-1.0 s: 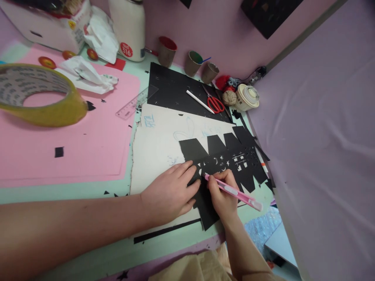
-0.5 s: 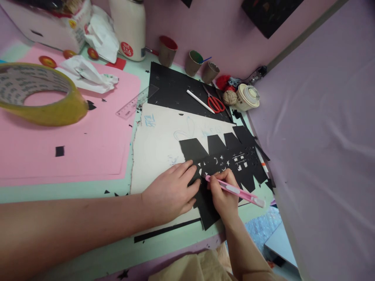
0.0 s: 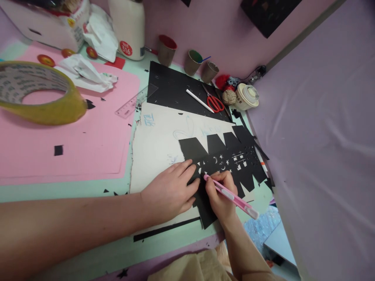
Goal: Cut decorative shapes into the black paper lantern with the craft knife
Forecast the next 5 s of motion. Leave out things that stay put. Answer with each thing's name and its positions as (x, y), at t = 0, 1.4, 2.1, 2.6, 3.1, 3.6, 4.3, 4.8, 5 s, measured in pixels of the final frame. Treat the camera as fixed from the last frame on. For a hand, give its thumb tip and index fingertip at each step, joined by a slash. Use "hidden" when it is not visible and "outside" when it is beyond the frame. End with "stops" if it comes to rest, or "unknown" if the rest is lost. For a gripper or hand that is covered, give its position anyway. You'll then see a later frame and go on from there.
pink craft knife: (231, 197) (234, 197) (208, 184) (226, 182) (235, 182) (245, 186) (232, 168) (233, 178) (236, 181)
black paper lantern cutout: (223, 165) (223, 164) (223, 164) (224, 164) (224, 169) (214, 166) (210, 159) (214, 159) (214, 160)
left hand: (194, 195)/(198, 180) (194, 195)/(198, 181) (196, 196)/(198, 180) (200, 203)/(198, 177) (194, 251)/(210, 231) (191, 242)/(198, 197) (191, 240)/(194, 192) (198, 247)/(202, 190) (198, 247)/(202, 190)
right hand: (208, 178)/(214, 183) (215, 179)/(214, 173) (208, 172)/(208, 173) (218, 161)/(224, 166) (225, 160)/(229, 165) (239, 166)/(223, 157) (205, 159)/(208, 163) (208, 165)/(213, 170) (213, 168)/(218, 173)

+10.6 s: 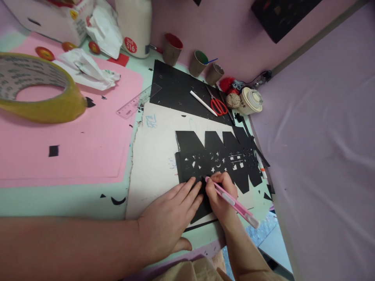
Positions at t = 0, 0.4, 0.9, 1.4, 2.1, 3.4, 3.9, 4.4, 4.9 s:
pink craft knife: (232, 201) (237, 199) (237, 185) (235, 184) (234, 193) stops
right hand: (209, 179)/(213, 186) (215, 178)/(218, 183) (211, 177)/(215, 178) (210, 178)/(213, 179) (210, 182)/(212, 183) (210, 180)/(212, 182) (209, 180)/(213, 185) (210, 180)/(214, 184) (208, 179)/(211, 182)

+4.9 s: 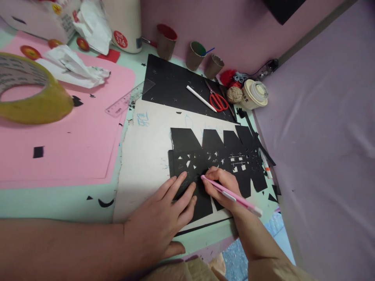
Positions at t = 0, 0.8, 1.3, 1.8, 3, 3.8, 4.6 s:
pink craft knife: (231, 196) (233, 197) (234, 197) (239, 183) (234, 184) stops
right hand: (203, 180)/(207, 184) (205, 180)/(209, 186) (205, 181)/(210, 186) (211, 176)/(213, 173) (207, 178)/(213, 181) stops

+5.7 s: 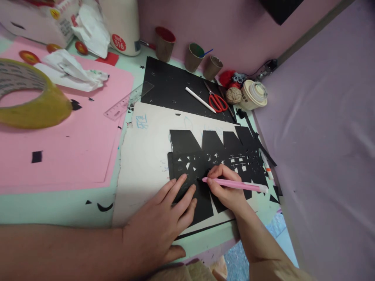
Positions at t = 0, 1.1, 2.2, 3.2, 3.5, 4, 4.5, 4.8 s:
pink craft knife: (234, 184) (239, 198) (228, 208) (230, 206) stops
right hand: (208, 178)/(212, 183) (211, 180)/(212, 184) (207, 182)/(205, 188) (208, 183)/(208, 191) (208, 181)/(208, 189) (208, 181)/(207, 188) (208, 180)/(207, 188) (208, 183)/(208, 191)

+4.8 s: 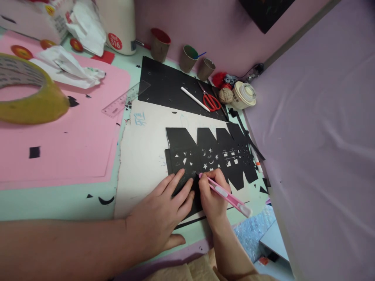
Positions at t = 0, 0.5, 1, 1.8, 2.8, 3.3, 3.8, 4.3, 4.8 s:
pink craft knife: (225, 194) (231, 192) (231, 188) (226, 198) (228, 197) (228, 193) (229, 196) (228, 193) (227, 196)

